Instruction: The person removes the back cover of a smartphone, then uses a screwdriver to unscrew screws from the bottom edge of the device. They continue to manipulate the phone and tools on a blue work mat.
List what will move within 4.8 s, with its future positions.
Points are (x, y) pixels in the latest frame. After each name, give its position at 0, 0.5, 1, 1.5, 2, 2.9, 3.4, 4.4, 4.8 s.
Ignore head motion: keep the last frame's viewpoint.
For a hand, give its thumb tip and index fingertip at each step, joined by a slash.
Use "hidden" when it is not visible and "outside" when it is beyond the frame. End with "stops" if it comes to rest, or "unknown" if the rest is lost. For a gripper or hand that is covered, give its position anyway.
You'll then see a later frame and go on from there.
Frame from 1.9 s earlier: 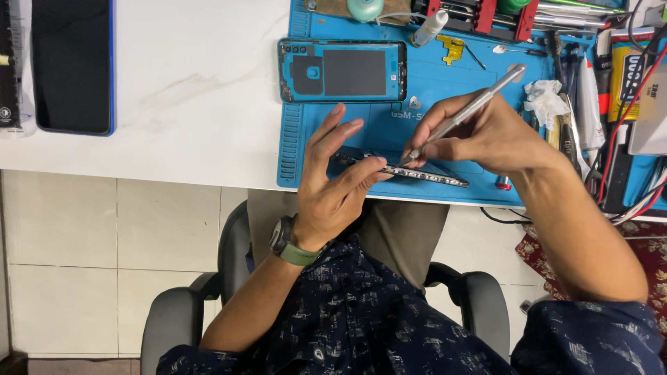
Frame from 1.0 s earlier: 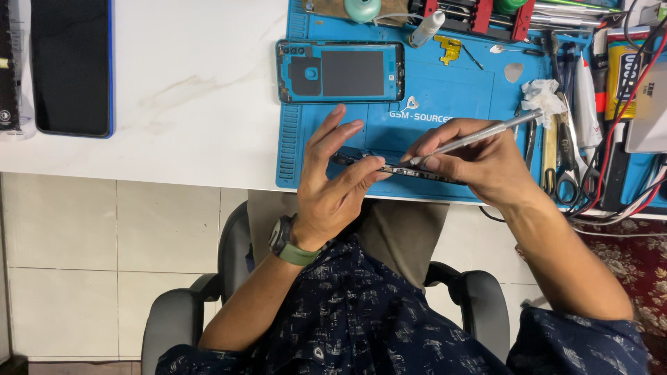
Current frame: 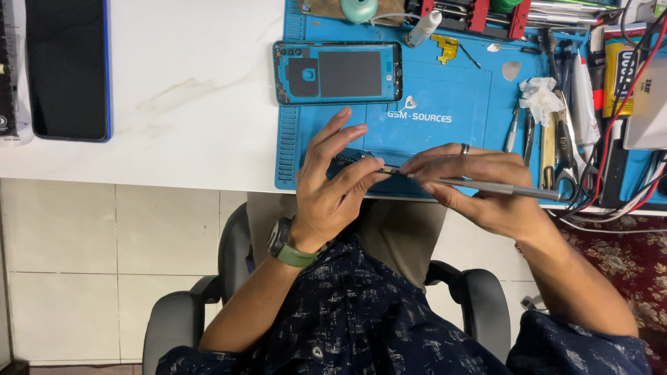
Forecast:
silver precision knife: (479, 185) (463, 218) (543, 176) (444, 261) stops
left hand: (384, 172)/(383, 159) (381, 178)/(385, 168) (384, 183)/(384, 167) (388, 189)/(382, 176) (391, 190)/(384, 177) stops
right hand: (427, 193)/(417, 180) (420, 206)/(415, 200) (501, 158)/(503, 149) (409, 224)/(412, 218) stops

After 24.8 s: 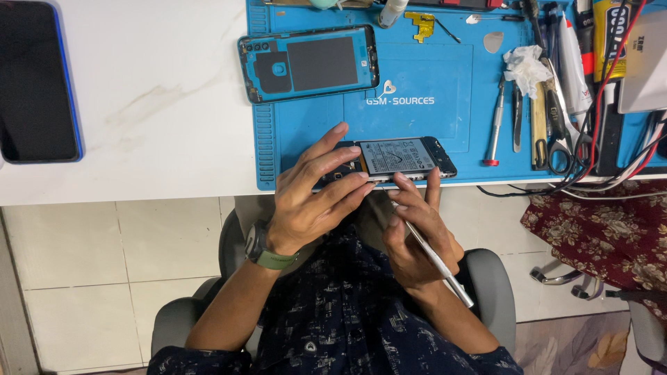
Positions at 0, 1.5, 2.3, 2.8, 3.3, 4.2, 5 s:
silver precision knife: (425, 247) (425, 247) (425, 247) (424, 248) (424, 247) (489, 160) (459, 134)
left hand: (377, 180)/(370, 177) (376, 179)/(369, 176) (376, 180)/(368, 177) (376, 180)/(369, 177) (376, 181)/(369, 178) (364, 172)/(364, 167) (361, 172)/(361, 166)
right hand: (393, 209)/(395, 208) (394, 208)/(393, 207) (394, 208)/(393, 207) (391, 208)/(392, 207) (393, 208)/(392, 207) (413, 181)/(410, 167) (396, 173)/(391, 162)

